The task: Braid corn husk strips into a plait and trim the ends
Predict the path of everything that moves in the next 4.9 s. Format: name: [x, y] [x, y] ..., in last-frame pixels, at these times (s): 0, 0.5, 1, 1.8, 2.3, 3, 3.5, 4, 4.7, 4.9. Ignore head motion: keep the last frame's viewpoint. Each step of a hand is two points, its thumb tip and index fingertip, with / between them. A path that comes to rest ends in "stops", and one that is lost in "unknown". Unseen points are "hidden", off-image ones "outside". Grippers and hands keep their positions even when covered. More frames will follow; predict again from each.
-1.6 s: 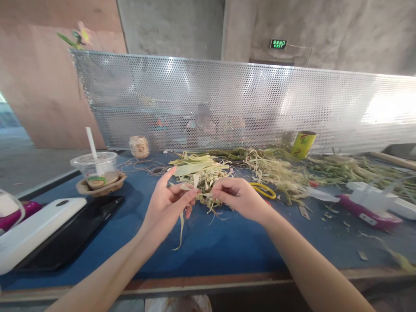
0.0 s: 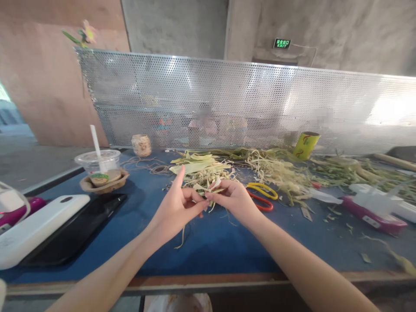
long narrow corn husk strip: [183, 234] [183, 234] [183, 234] [183, 234] [183, 234] [183, 234] [183, 234] [183, 234] [183, 234] [183, 219]
left hand: [211, 202]/[181, 168] [209, 199]/[184, 166] [210, 197]/[182, 159] [208, 203]/[183, 162] [203, 192]/[190, 162] [197, 194]/[187, 160] [206, 196]/[187, 169] [202, 195]/[183, 166] [203, 189]/[190, 165] [203, 185]/[195, 164]
right hand: [205, 196]/[209, 195] [213, 184]/[210, 191] [212, 191]/[211, 191] [215, 203]/[218, 208] [215, 198]/[212, 197] [207, 198]/[207, 203] [209, 191]/[204, 195] [211, 189]/[207, 197] [202, 205]/[208, 199] [204, 203]/[211, 200]

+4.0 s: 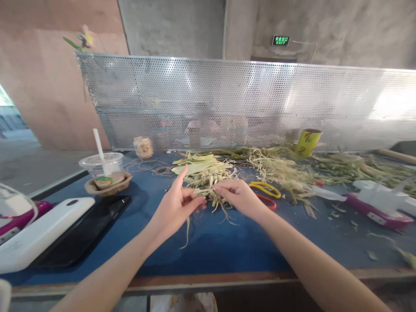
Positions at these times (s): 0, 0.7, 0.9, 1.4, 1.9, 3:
small braided corn husk plait: [212, 196] [208, 198] [210, 200] [218, 195] [218, 193] [199, 219]
long narrow corn husk strip: [188, 226] [188, 226] [186, 219] [186, 210] [188, 213] [179, 204]
left hand: [205, 195]/[186, 167] [206, 189]/[192, 165] [206, 186]/[196, 164] [193, 165]/[186, 149] [180, 178]/[173, 166] [176, 165]/[168, 157]
right hand: [214, 189]/[210, 197] [205, 205]/[211, 199] [207, 203]/[214, 200] [217, 180]/[217, 180] [217, 184]/[220, 186] [183, 200]/[186, 195]

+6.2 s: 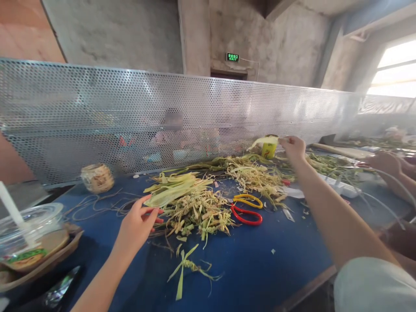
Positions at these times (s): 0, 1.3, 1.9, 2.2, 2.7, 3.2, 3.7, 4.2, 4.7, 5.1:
wide pale corn husk leaf: [168, 196] [177, 205] [263, 158] [265, 180] [254, 184] [249, 196] [225, 201] [195, 214] [198, 222] [197, 221]
left hand: [160, 207]/[152, 195] [165, 207]/[166, 194] [151, 194]/[148, 188] [214, 166]/[213, 160] [248, 168]/[239, 149] [234, 182]/[226, 154] [224, 192]/[196, 170] [190, 202]/[169, 182] [194, 209]/[175, 187] [193, 210]/[174, 187]
right hand: [281, 137]/[281, 139] [191, 206]/[193, 186] [263, 153]/[260, 146] [258, 166]/[256, 153] [246, 176]/[246, 163] [237, 187]/[234, 176] [233, 188]/[227, 179] [241, 208]/[240, 201] [242, 208]/[240, 203] [244, 202]/[241, 195]

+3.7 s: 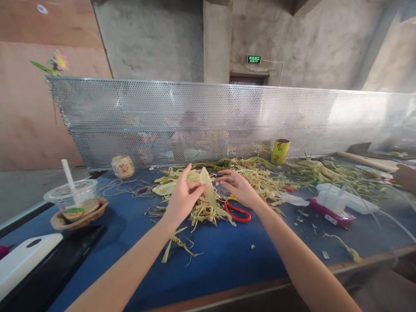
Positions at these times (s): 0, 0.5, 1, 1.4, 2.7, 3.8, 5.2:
wide pale corn husk leaf: [209, 192] [184, 199] [184, 205] [183, 204] [179, 215] [195, 213] [224, 189]
scissors with red and yellow handles: [237, 210] [235, 209] [236, 207] [236, 202] hidden [251, 226] hidden
left hand: [207, 184]/[191, 165] [180, 189]/[168, 173] [182, 194]/[171, 176] [181, 195]/[171, 177] [182, 198]/[174, 179] [207, 196]/[199, 173] [239, 175]/[231, 163]
right hand: [222, 184]/[219, 176] [233, 205]/[234, 200] [234, 206]/[234, 201] [236, 200]/[236, 194] unknown

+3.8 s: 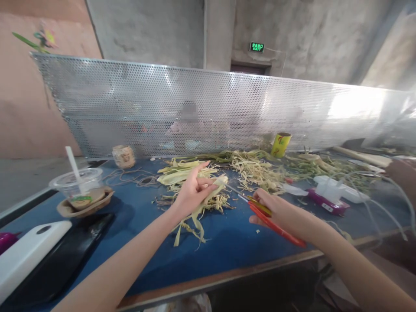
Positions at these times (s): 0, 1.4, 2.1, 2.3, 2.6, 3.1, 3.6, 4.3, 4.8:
wide pale corn husk leaf: [207, 200] [230, 179] [199, 212] [195, 214] [200, 216] [199, 216] [201, 214] [215, 218] [206, 229]
scissors with red and yellow handles: [261, 211] hidden [243, 193] stops
left hand: [218, 185]/[209, 162] [246, 165]/[237, 155] [199, 188]/[184, 166] [196, 190]/[182, 170] [196, 195]/[183, 172] [194, 195]/[173, 168] [193, 193]/[179, 174] stops

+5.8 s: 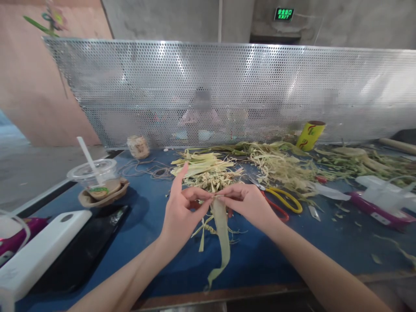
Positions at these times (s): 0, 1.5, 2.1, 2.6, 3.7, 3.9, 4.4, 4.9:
wide pale corn husk leaf: [223, 234] [222, 239] [230, 249] [229, 246] [224, 239] [225, 236] [228, 241] [216, 233]
left hand: [212, 198]/[185, 164] [213, 197]/[189, 166] [216, 198]/[190, 167] [216, 202]/[190, 165] [215, 199]/[196, 167] [216, 199]/[201, 170] [216, 201]/[204, 174] [216, 202]/[203, 173]
right hand: [217, 199]/[215, 197] [220, 197]/[216, 195] [216, 201]/[219, 206] [217, 203]/[219, 208] [219, 200]/[222, 209] stops

